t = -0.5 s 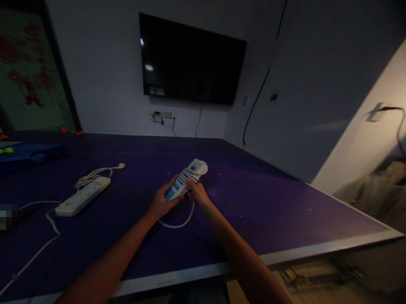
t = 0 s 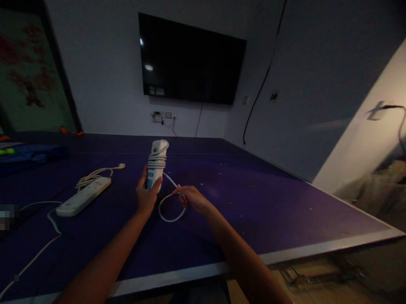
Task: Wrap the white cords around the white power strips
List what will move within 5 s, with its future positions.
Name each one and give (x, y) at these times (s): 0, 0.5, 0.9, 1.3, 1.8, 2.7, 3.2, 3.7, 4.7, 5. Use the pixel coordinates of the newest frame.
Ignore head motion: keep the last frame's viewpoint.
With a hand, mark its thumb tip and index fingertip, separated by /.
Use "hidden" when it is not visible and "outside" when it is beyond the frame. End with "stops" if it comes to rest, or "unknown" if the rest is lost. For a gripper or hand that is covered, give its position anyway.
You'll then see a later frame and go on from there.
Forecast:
white power strip with blue sockets: (157, 165) (171, 172) (177, 175) (179, 176) (179, 174) (188, 180) (189, 180) (188, 179) (178, 174) (181, 174)
left hand: (162, 178)/(148, 166) (171, 186)/(160, 170) (172, 189)/(168, 173) (173, 191)/(171, 173) (175, 189)/(175, 174) (174, 193)/(184, 186) (179, 191)/(173, 176) (175, 186)/(176, 185) (172, 184)/(169, 183) (176, 187)/(169, 179)
right hand: (176, 186)/(172, 195) (184, 185)/(185, 189) (185, 190)/(186, 191) (184, 188)/(185, 193) (185, 182)/(184, 188) unknown

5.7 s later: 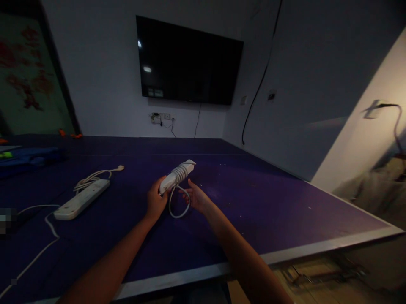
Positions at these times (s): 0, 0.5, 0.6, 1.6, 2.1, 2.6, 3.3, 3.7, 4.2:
white power strip with blue sockets: (178, 177) (186, 179) (186, 180) (191, 180) (186, 179) (185, 178) (159, 167) (168, 171) (176, 177)
left hand: (169, 188)/(167, 178) (171, 192)/(176, 182) (171, 193)/(177, 183) (182, 197)/(175, 178) (180, 190)/(173, 177) (179, 190)/(174, 178) (153, 178)/(158, 175) (164, 181)/(161, 174) (176, 188)/(168, 176)

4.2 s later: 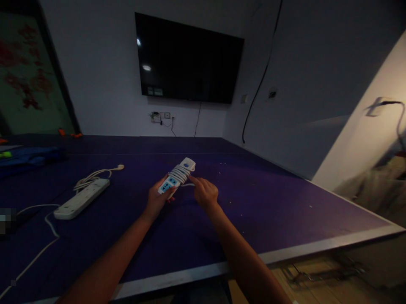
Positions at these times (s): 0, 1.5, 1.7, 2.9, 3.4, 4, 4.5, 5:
white power strip with blue sockets: (177, 177) (193, 227) (195, 223) (189, 189) (174, 174) (170, 174) (170, 176) (179, 178)
left hand: (176, 187)/(168, 175) (168, 220)/(181, 204) (170, 220)/(185, 200) (172, 199)/(179, 180) (168, 181)/(163, 175) (171, 185)/(160, 175) (170, 187)/(160, 176) (177, 190)/(170, 180)
right hand: (195, 184)/(187, 179) (175, 205)/(178, 200) (177, 193)/(177, 192) unknown

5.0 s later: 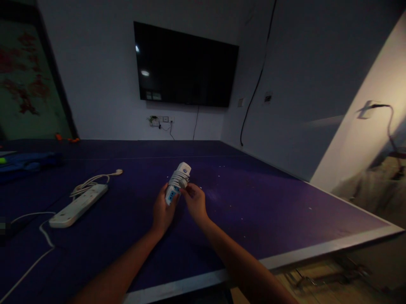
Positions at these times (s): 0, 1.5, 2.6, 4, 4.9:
white power strip with blue sockets: (178, 182) (222, 178) stops
left hand: (177, 195)/(169, 184) (184, 204)/(177, 185) stops
right hand: (181, 189)/(182, 190) (223, 187)/(222, 177) (223, 186)/(226, 173) (247, 186)/(248, 189) (223, 185)/(229, 181)

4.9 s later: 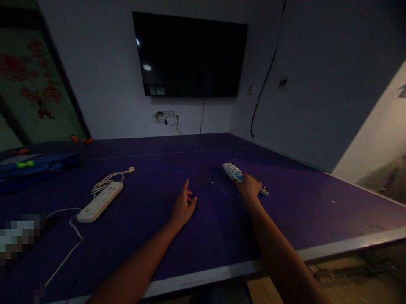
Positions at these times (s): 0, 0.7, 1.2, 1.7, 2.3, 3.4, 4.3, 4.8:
large plain white power strip: (101, 202) (101, 202) (105, 199) (129, 197) (181, 194) (183, 204) (184, 206) (175, 212)
left hand: (195, 198)/(187, 181) (155, 179)/(143, 170) (121, 192)/(110, 187) unknown
right hand: (235, 180)/(241, 175) (233, 172)/(240, 165) (199, 184)/(199, 176) (200, 185)/(201, 178) (208, 174)/(201, 170) (205, 174)/(203, 172) (202, 178)/(202, 174) (193, 185)/(191, 180)

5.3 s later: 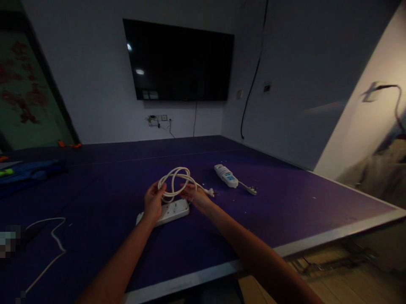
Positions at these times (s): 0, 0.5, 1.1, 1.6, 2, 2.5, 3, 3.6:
left hand: (167, 185)/(163, 181) (165, 188)/(158, 180) (166, 192)/(163, 177) (168, 185)/(168, 189) (164, 182)/(168, 186) (171, 187)/(162, 182) (192, 217)/(180, 190) (184, 205)/(183, 193)
right hand: (184, 188)/(182, 186) (182, 192)/(187, 200) (189, 185)/(186, 171) (192, 180)/(191, 181) (200, 173)/(198, 176) (198, 178)/(201, 177) (201, 183)/(201, 176) (205, 186)/(198, 180)

